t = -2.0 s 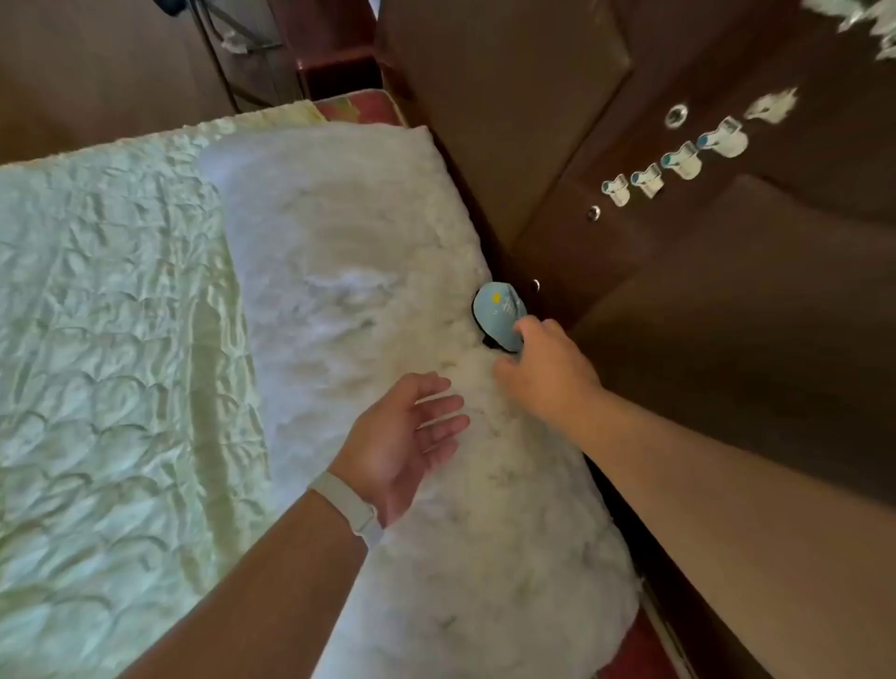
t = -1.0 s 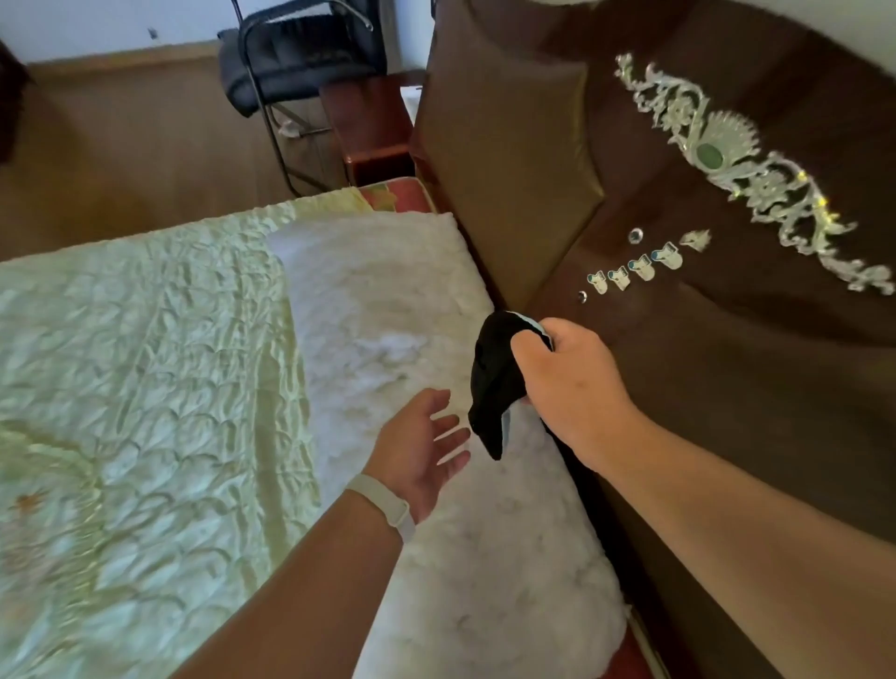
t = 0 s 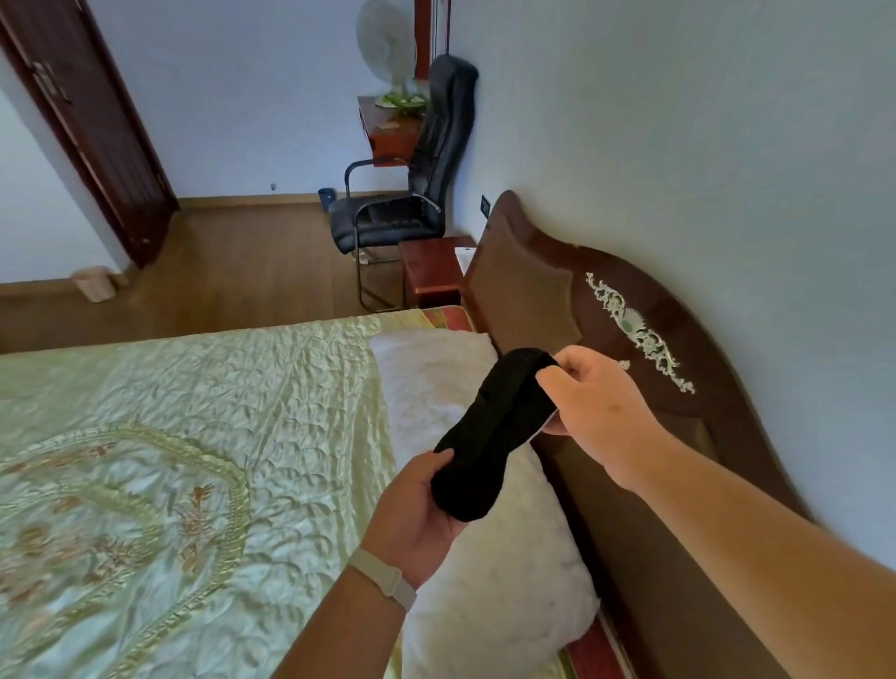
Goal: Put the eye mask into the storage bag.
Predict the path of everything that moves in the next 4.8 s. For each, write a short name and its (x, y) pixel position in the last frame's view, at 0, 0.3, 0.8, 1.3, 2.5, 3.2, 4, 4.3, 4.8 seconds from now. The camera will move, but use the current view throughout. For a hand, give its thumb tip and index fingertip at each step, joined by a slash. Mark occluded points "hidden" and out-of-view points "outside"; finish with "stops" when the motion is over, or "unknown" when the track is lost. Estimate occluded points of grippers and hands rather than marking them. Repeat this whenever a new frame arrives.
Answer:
light blue and black eye mask: (493, 433) (474, 498) (474, 595) (547, 665) hidden hidden hidden hidden hidden
left hand: (457, 456)/(475, 436) (447, 522)/(469, 492) (467, 578)/(504, 556) (512, 617)/(569, 614) unknown
right hand: (544, 375)/(548, 391) (510, 433)/(505, 439) (510, 612)/(493, 575) outside/(546, 667) unknown

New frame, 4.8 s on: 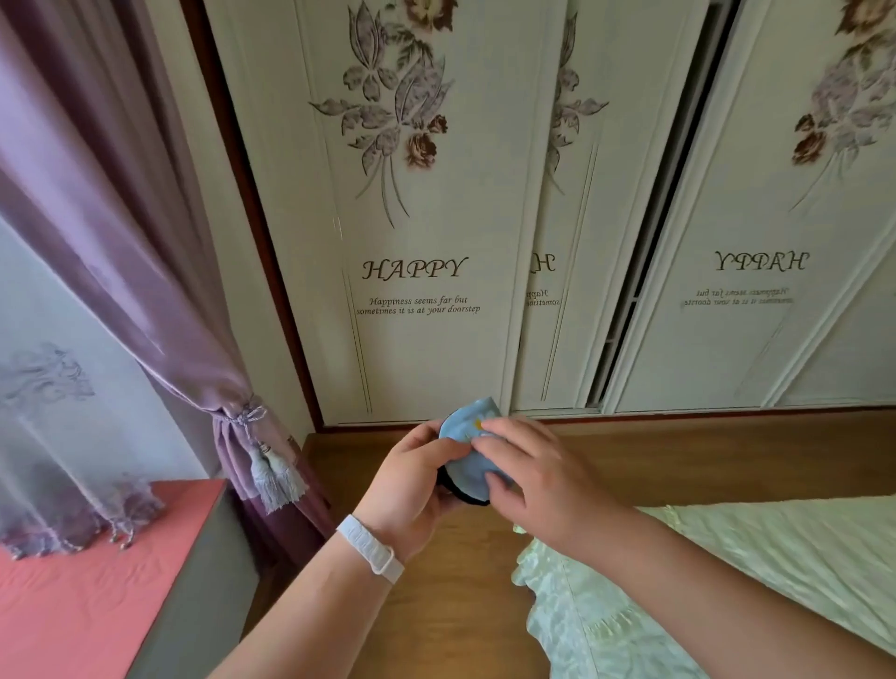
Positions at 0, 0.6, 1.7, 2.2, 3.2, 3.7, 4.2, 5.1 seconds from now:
light blue and black eye mask: (470, 451) (478, 320) (591, 244) (645, 242) (837, 262) outside outside outside
left hand: (468, 452)/(471, 433) (478, 319)/(482, 310) (591, 241)/(600, 240) (645, 239)/(656, 241) (836, 258)/(849, 265) outside outside outside
right hand: (497, 476)/(481, 445) (494, 333)/(487, 318) (592, 256)/(595, 243) (641, 246)/(649, 240) (834, 267)/(840, 258) outside outside outside

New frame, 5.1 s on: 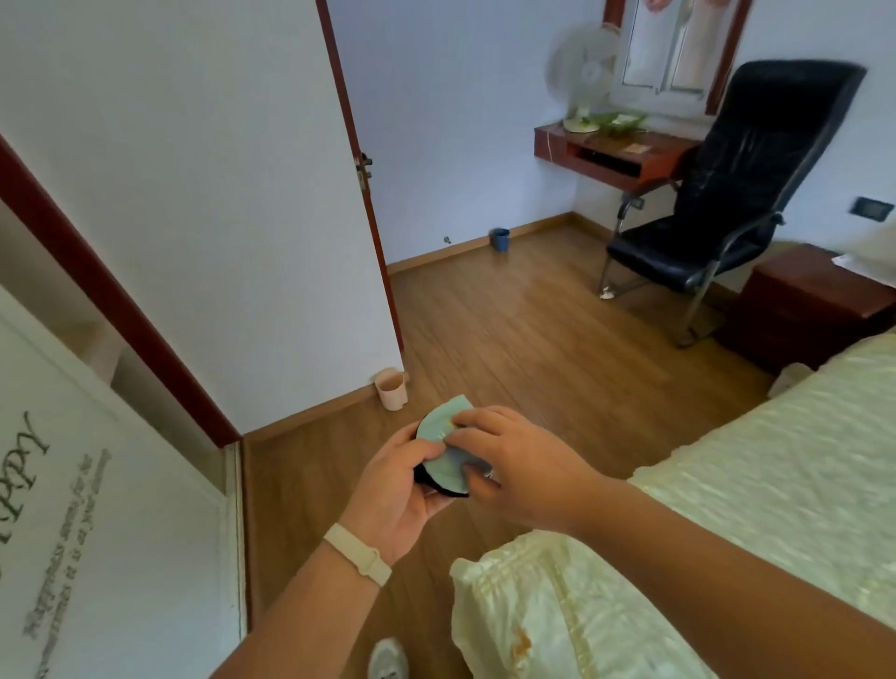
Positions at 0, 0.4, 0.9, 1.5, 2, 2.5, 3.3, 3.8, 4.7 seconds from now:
light blue and black eye mask: (447, 447) (331, 344) (341, 284) (448, 209) (523, 193) (578, 162) (723, 143) (778, 138) (825, 120)
left hand: (440, 445)/(449, 424) (328, 342)/(337, 330) (339, 284)/(348, 273) (445, 205)/(454, 200) (521, 192)/(531, 188) (576, 159)/(587, 156) (720, 141)/(733, 138) (775, 136)/(788, 133) (821, 118)/(834, 117)
right hand: (466, 471)/(445, 440) (337, 356)/(328, 336) (346, 295)/(342, 278) (447, 220)/(447, 207) (520, 201)/(523, 186) (573, 169)/(580, 157) (718, 151)/(725, 139) (774, 145)/(780, 136) (821, 125)/(828, 117)

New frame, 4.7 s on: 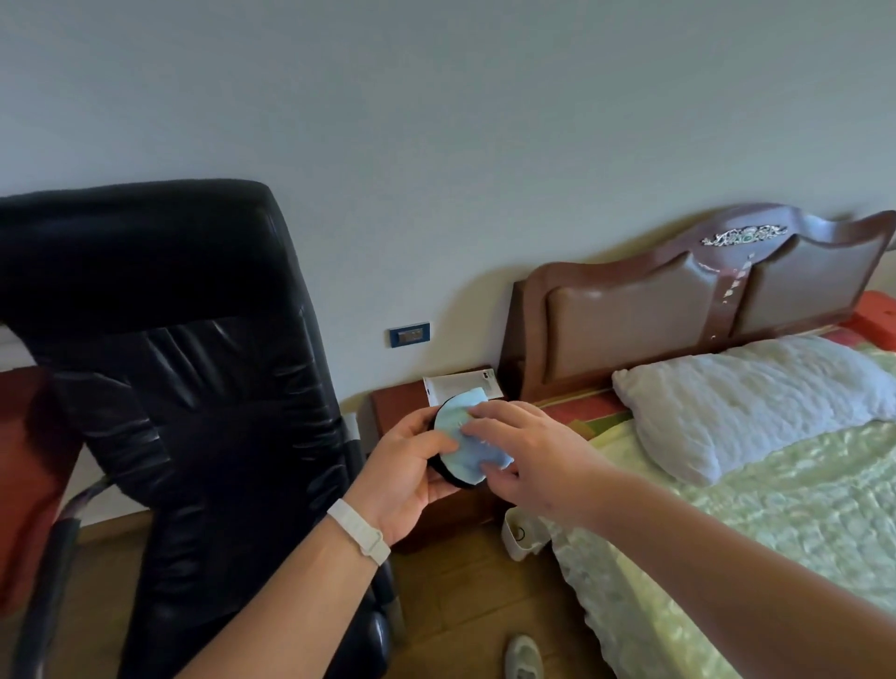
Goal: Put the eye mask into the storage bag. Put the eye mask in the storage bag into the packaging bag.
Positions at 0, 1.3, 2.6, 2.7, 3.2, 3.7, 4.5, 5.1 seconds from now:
light blue and black eye mask: (468, 438) (486, 287) (505, 353) (510, 362) (513, 384) (514, 389) (516, 390) (497, 372)
left hand: (455, 440)/(461, 411) (482, 289)/(486, 277) (487, 347)/(488, 354) (485, 359)/(484, 363) (504, 374)/(483, 385) (497, 388)/(488, 395) (481, 393)/(478, 394) (471, 386)/(474, 388)
right hand: (482, 464)/(460, 426) (497, 298)/(484, 283) (506, 350)/(508, 350) (510, 360)/(511, 360) (514, 380)/(514, 379) (515, 386)/(514, 383) (516, 387)/(517, 383) (499, 370)/(498, 366)

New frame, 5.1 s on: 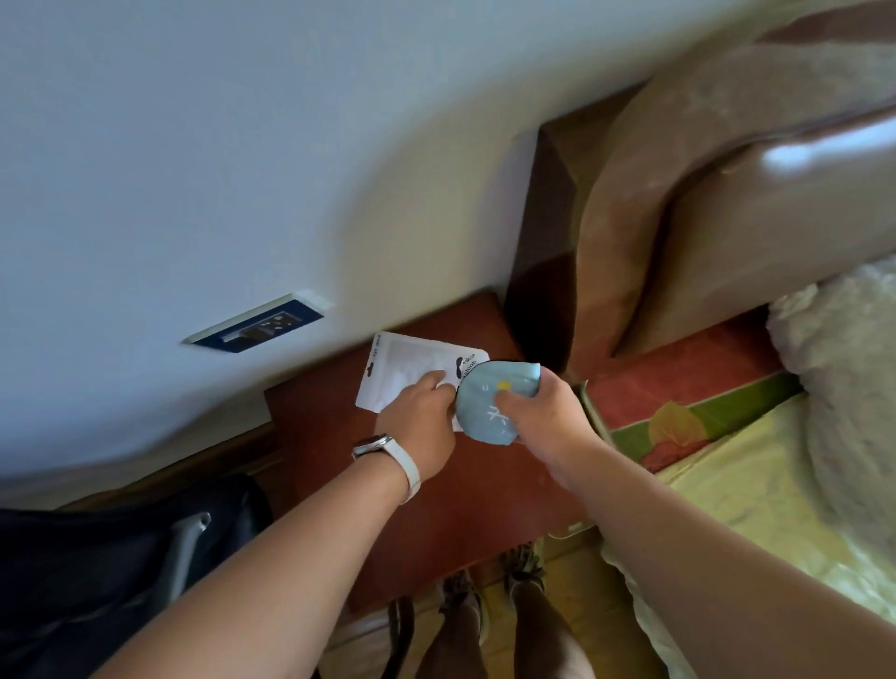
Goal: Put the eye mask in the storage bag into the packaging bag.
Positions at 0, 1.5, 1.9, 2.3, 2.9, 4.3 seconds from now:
light blue and black eye mask: (496, 402) (489, 408) (483, 410) (477, 409) (465, 391) (445, 357)
white and clear plastic packaging bag: (421, 375) (410, 414) (400, 421) (394, 411) (396, 401) (426, 353)
left hand: (440, 412)/(447, 410) (451, 423)/(455, 429) (453, 421)/(455, 434) (448, 414)/(452, 423) (447, 403)/(451, 408) (440, 387)/(439, 350)
right hand: (500, 396)/(497, 380) (491, 400)/(499, 395) (486, 405)/(497, 396) (490, 398)/(476, 403) (470, 388)/(468, 379) (477, 380)/(472, 353)

